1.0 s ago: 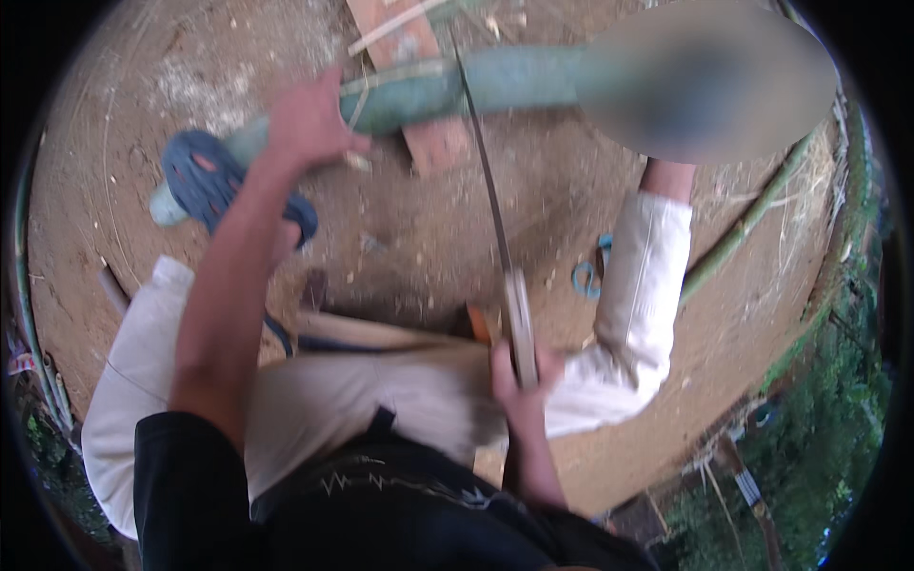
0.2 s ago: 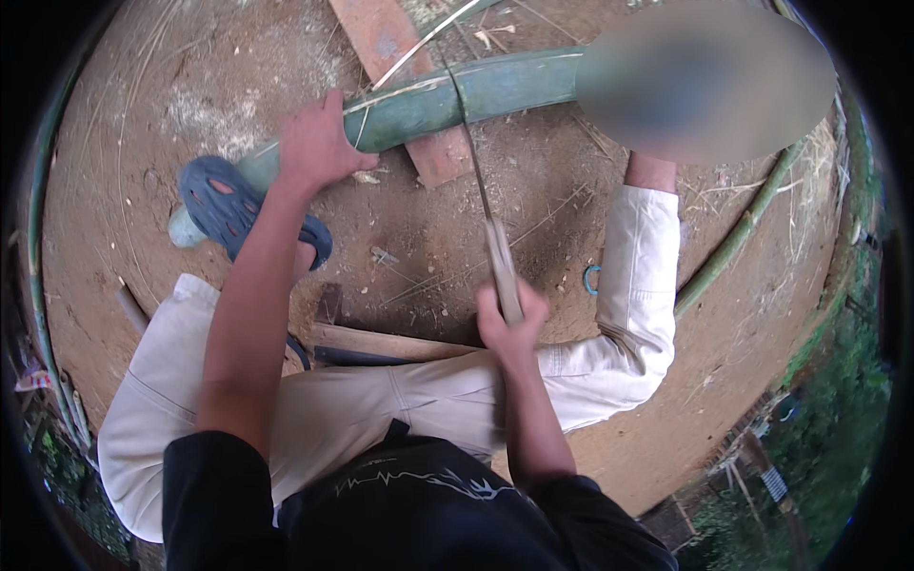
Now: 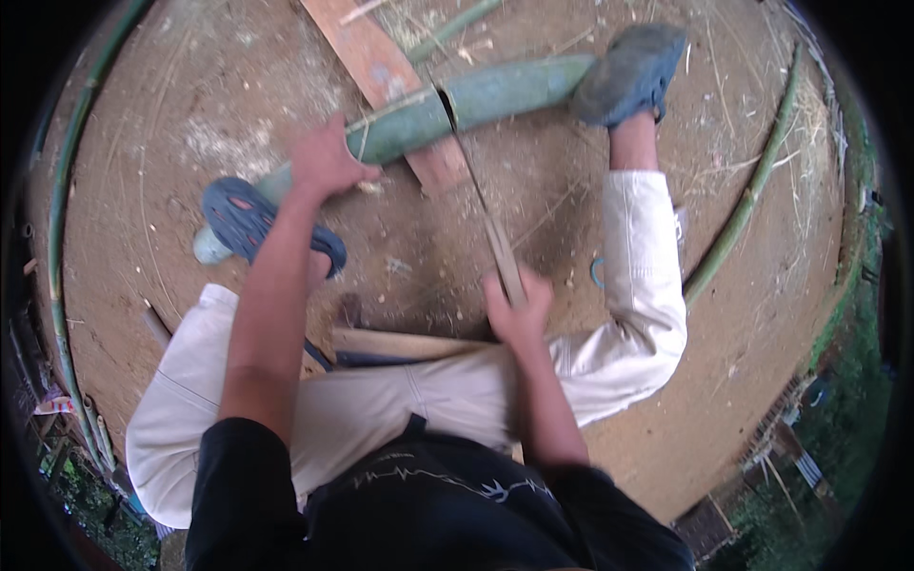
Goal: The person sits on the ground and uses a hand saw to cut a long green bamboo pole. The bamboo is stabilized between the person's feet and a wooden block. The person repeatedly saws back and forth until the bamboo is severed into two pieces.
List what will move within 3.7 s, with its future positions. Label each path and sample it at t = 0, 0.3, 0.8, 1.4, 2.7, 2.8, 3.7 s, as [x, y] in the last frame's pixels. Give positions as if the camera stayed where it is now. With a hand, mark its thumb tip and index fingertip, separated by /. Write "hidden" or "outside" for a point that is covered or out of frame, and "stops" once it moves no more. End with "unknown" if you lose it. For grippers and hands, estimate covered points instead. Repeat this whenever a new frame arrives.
thick green bamboo section: [404, 126] [405, 128] [399, 120] [326, 41] [318, 103] [314, 94] [309, 108]
hand saw with wooden handle: [483, 204] [485, 196] [504, 213] [613, 200] [545, 183] [543, 179] [625, 66]
left hand: [370, 168]/[338, 123] [379, 171]/[346, 127] [375, 163]/[343, 112] [282, 104]/[255, 41] [301, 89]/[275, 74] [315, 120]/[289, 75] [312, 140]/[298, 87]
right hand: [490, 277]/[493, 286] [494, 260]/[498, 270] [505, 296]/[504, 301] [561, 284]/[555, 283] [531, 264]/[524, 266] [527, 260]/[521, 263] [571, 73]/[623, 73]

